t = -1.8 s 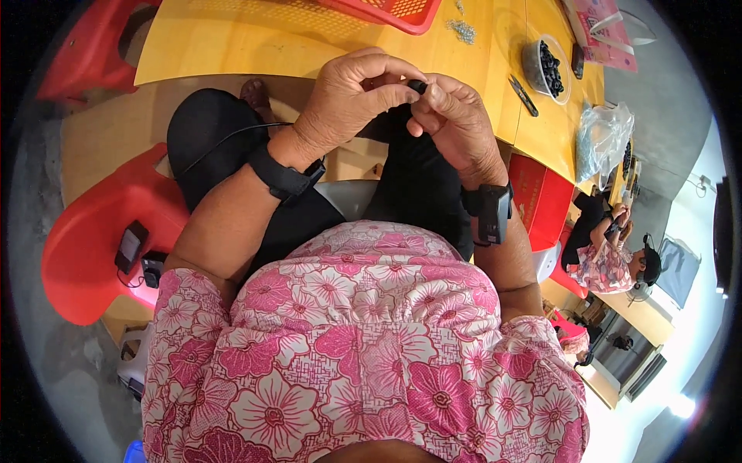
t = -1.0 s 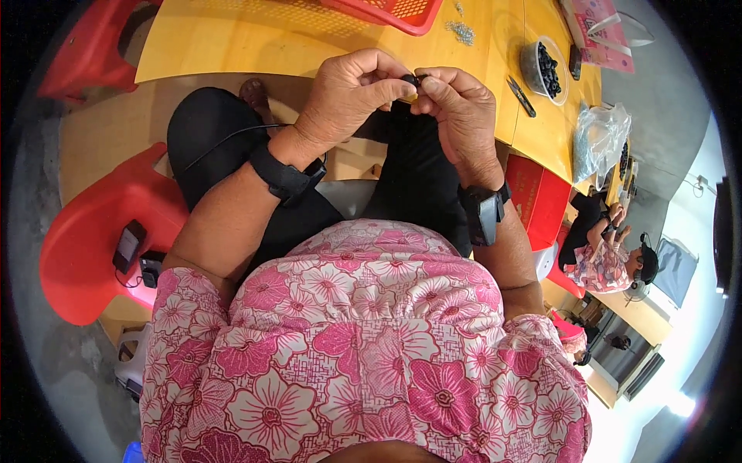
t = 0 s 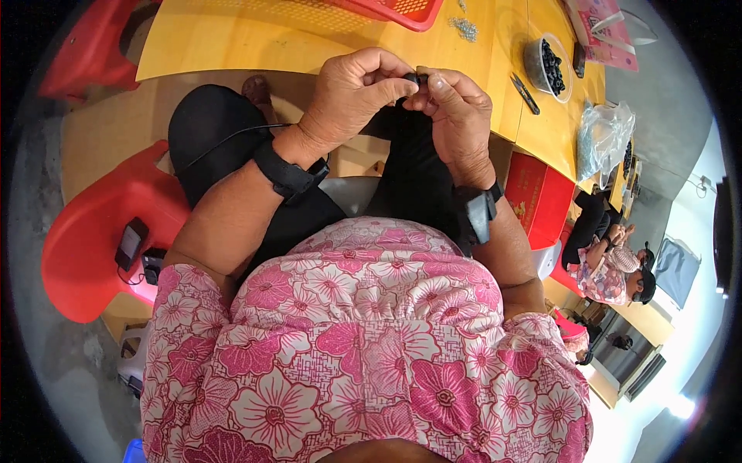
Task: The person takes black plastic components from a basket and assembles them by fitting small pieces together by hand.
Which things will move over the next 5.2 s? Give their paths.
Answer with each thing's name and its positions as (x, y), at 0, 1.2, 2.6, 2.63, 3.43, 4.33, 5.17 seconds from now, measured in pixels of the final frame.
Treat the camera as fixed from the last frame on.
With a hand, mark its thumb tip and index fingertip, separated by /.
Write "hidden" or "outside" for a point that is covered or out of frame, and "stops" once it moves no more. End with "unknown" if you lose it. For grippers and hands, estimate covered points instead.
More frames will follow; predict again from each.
left hand: (413, 86)/(411, 79) (419, 80)/(418, 72) (426, 98)/(432, 65) (425, 97)/(432, 64) (411, 86)/(413, 75) (404, 77)/(405, 75) (413, 82)/(414, 76)
right hand: (434, 79)/(422, 78) (445, 71)/(425, 70) (425, 91)/(419, 75) (426, 90)/(418, 76) (442, 76)/(417, 87) (429, 73)/(419, 70) (435, 73)/(412, 84)

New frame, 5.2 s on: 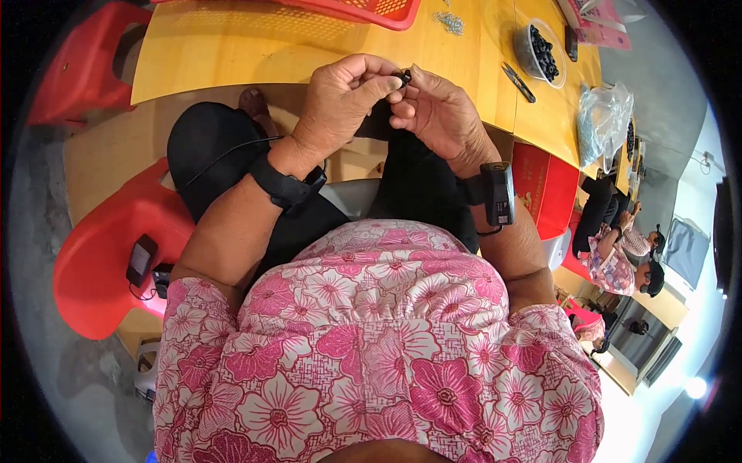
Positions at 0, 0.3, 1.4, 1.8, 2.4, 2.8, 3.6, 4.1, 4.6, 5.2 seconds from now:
black plastic round cap: (400, 78) (393, 75) (384, 76) (380, 75) (384, 74) (389, 74) (388, 74) (381, 80) stops
small black plastic insert: (407, 75) (404, 74) (393, 73) (390, 74) (395, 71) (399, 72) (408, 71) (392, 77) (389, 80) hidden
left hand: (397, 80)/(399, 74) (390, 77)/(393, 71) (378, 82)/(381, 72) (375, 83)/(378, 74) (381, 79)/(385, 71) (385, 79)/(388, 71) (383, 78)/(387, 70) (376, 86)/(379, 77) stops
right hand: (419, 69)/(397, 83) (418, 71)/(399, 82) (404, 75)/(391, 71) (401, 78)/(396, 75) (403, 73)/(397, 73) (407, 72)/(405, 71) (418, 71)/(409, 74) (401, 76)/(397, 80) stops

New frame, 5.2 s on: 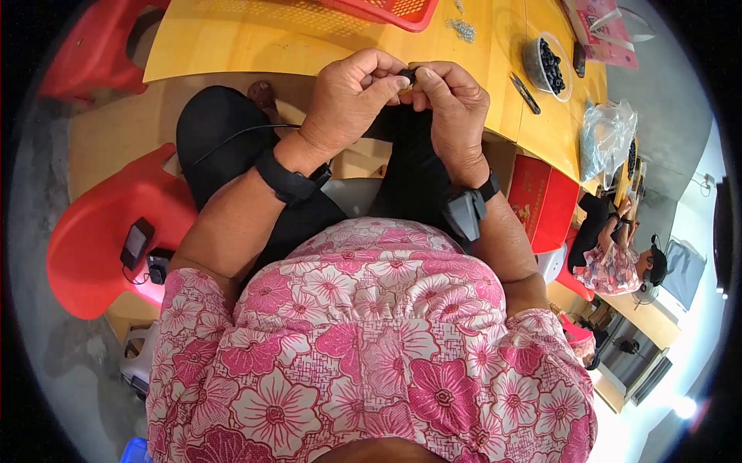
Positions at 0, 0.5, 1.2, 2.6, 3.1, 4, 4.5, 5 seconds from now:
black plastic round cap: (407, 76) (427, 155) (496, 210) (494, 216) (491, 212) (510, 192) (521, 199) (509, 181)
left hand: (404, 81)/(405, 74) (423, 163)/(423, 154) (488, 221)/(491, 207) (486, 221)/(487, 206) (482, 220)/(484, 204) (497, 196)/(501, 176) (513, 202)/(510, 185) (496, 175)/(498, 174)
right hand: (422, 73)/(415, 76) (444, 136)/(431, 134) (513, 206)/(504, 193) (505, 223)/(513, 216) (505, 215)/(502, 201) (518, 197)/(531, 192) (498, 210)/(543, 205) (491, 188)/(533, 177)

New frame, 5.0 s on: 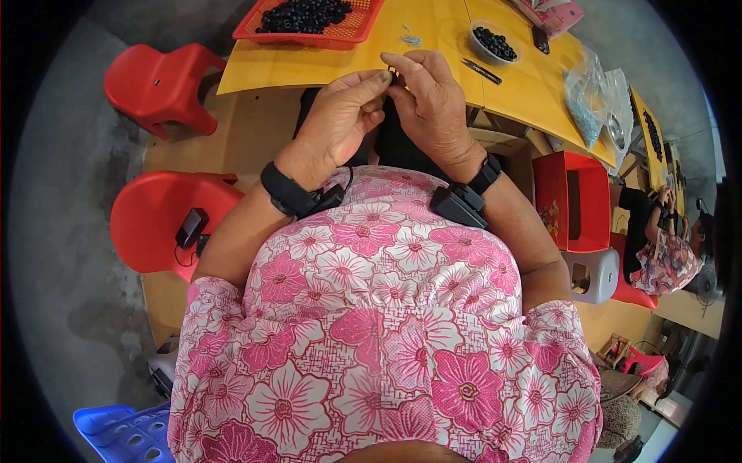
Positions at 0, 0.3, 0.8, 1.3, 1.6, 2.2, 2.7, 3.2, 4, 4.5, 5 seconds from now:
black plastic round cap: (393, 76) (390, 74) (387, 81) (391, 88) (387, 89) (392, 88) (393, 90) (387, 89) stops
left hand: (378, 74)/(387, 78) (378, 71)/(386, 76) (381, 85)/(386, 83) (390, 97)/(390, 93) (389, 98)/(386, 91) (389, 96)/(386, 89) (388, 96)/(385, 86) (384, 95)/(381, 85) (381, 101)/(381, 89) stops
right hand: (392, 91)/(388, 58) (389, 89)/(387, 57) (402, 85)/(386, 68) (402, 81)/(388, 78) (398, 88)/(388, 81) (405, 77)/(390, 75) (409, 83)/(391, 99) (401, 84)/(383, 97) (407, 84)/(394, 107) (398, 86)/(381, 97) (400, 87)/(390, 85)

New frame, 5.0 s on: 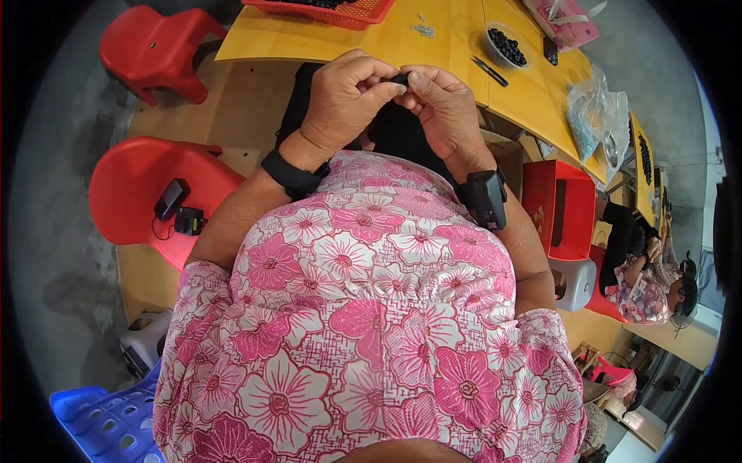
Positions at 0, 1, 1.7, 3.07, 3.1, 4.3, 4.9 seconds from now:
black plastic round cap: (399, 80) (401, 84) (396, 79) (399, 87) (399, 88) (383, 93) (386, 92)
left hand: (396, 89)/(391, 77) (394, 91)/(396, 78) (391, 84)/(395, 71) (413, 107)/(412, 78) (413, 107)/(411, 77) (389, 105)/(396, 79) (401, 110)/(400, 80)
right hand: (414, 76)/(403, 73) (419, 79)/(396, 83) (412, 78)/(392, 82) (402, 99)/(397, 77) (403, 99)/(397, 77) (382, 106)/(379, 86) (391, 103)/(385, 85)

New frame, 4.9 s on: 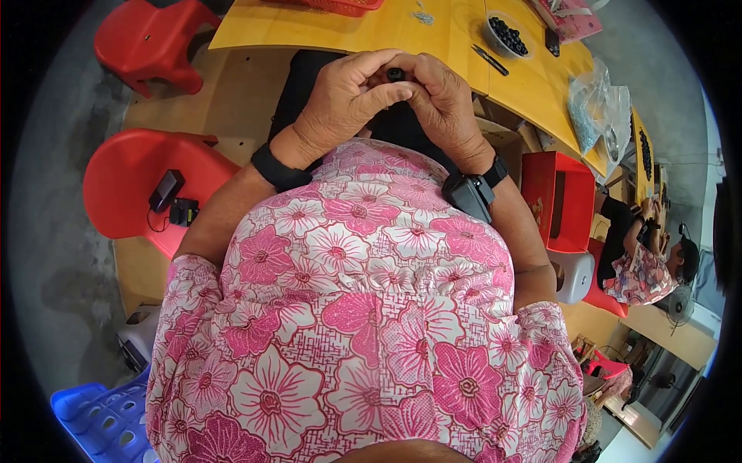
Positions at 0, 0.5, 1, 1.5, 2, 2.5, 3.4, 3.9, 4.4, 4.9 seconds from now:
black plastic round cap: hidden hidden hidden hidden hidden hidden (394, 13) (407, 57) (376, 49) (370, 74)
left hand: (410, 92)/(409, 63) (384, 53)/(413, 50) (340, 78)/(329, 80) (339, 88)/(325, 84) (344, 97)/(326, 91) (349, 96)/(333, 88) (360, 42)/(364, 34) (397, 60)/(404, 44) (376, 57)/(380, 44) (370, 75)/(375, 72)
right hand: (400, 86)/(394, 68) (409, 84)/(403, 65) (491, 34)/(486, 34) (471, 11)/(474, 7) (348, 8)/(337, 3) (372, 14)/(360, 10) (404, 15)/(400, 3) (423, 48)/(406, 43) (391, 43)/(380, 38) (423, 45)/(423, 38)

